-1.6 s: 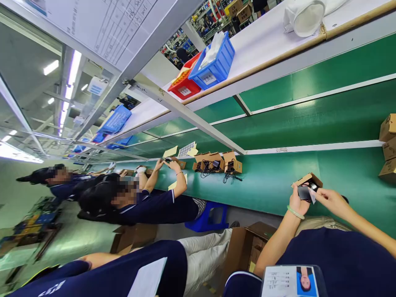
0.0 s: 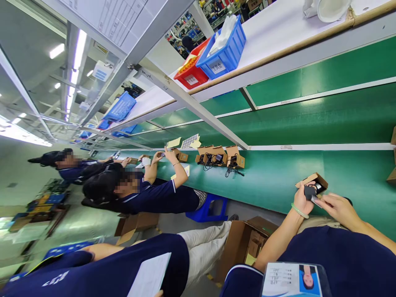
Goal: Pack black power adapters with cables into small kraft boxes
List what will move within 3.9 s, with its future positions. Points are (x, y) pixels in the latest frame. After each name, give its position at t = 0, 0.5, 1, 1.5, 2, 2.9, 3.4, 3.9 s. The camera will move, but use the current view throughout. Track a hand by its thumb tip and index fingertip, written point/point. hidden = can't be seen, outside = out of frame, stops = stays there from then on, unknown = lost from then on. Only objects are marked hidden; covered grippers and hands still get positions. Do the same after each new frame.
white label film: (315, 200) (312, 196) (311, 197) (310, 197) (309, 194) (309, 196) hidden hidden
left hand: (299, 180)/(313, 183) (301, 181)/(314, 184) (302, 181)/(314, 184) (302, 181)/(314, 183) (301, 178)/(313, 182) (303, 177)/(313, 181) (307, 177)/(303, 177) (306, 187)/(305, 185)
right hand: (317, 203)/(327, 210) (311, 198)/(318, 204) (310, 199)/(318, 205) (310, 198)/(318, 205) (310, 194)/(319, 202) (309, 192)/(320, 199) unknown

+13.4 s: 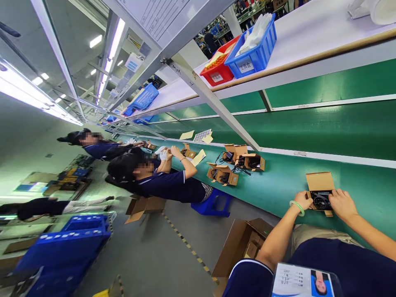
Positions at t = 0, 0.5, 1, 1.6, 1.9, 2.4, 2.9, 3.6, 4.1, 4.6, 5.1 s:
small kraft box: (321, 196) (321, 196) (321, 197) (325, 198) (325, 195) (322, 191) (318, 186) stops
black power adapter with cable: (321, 200) (321, 199) (322, 200) (323, 202) (325, 199) (323, 195) (321, 192) (317, 192) (320, 194) (318, 191) (323, 193)
left hand: (312, 202)/(312, 198) (310, 202)/(312, 197) (311, 202)/(312, 198) (315, 195)/(306, 183) (322, 197)/(315, 187) (317, 202)/(318, 195) (317, 182)/(326, 184) (303, 181)/(322, 186) (306, 182)/(320, 181) unknown
right hand: (333, 199)/(332, 201) (333, 195)/(331, 198) (332, 196)/(332, 199) (333, 200)/(324, 197) (329, 194)/(331, 194) unknown

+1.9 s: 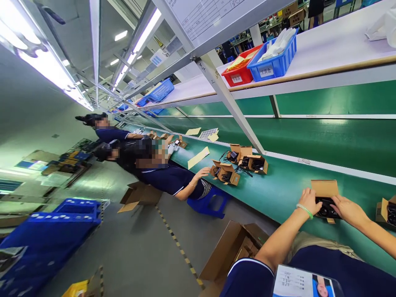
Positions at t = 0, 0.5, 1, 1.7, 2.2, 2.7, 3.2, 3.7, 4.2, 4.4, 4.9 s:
small kraft box: (325, 202) (323, 197) (321, 192) stops
black power adapter with cable: (325, 206) (324, 202) (323, 198) (319, 198) (321, 200) (319, 197) (324, 200) (318, 195) (328, 199) (328, 200) (324, 201)
left hand: (323, 203)/(316, 194) (317, 209)/(318, 202) (320, 187)/(328, 191) (306, 185)/(324, 192) (309, 186)/(322, 187) unknown

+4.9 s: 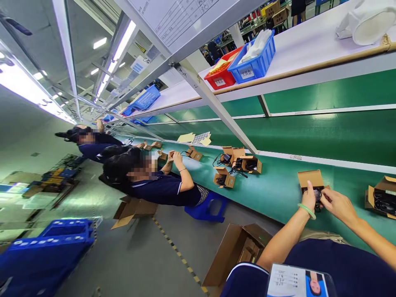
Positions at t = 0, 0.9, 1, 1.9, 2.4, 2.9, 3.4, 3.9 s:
black power adapter with cable: (317, 196) (314, 190) (312, 189) (292, 182) (309, 186) (314, 189) stops
white label film: (317, 195) (315, 193) (317, 196) (340, 222) hidden hidden hidden hidden
left hand: (308, 181)/(321, 192) (301, 178)/(317, 189) (299, 178)/(318, 189) (280, 172)/(296, 177) (312, 184)/(307, 181) (314, 181)/(314, 185) stops
right hand: (320, 195)/(324, 201) (318, 195)/(321, 202) (320, 199)/(323, 206) (341, 222)/(342, 230) (340, 200)/(335, 195) (322, 200)/(311, 196) (324, 201)/(314, 195) (325, 198)/(319, 192)

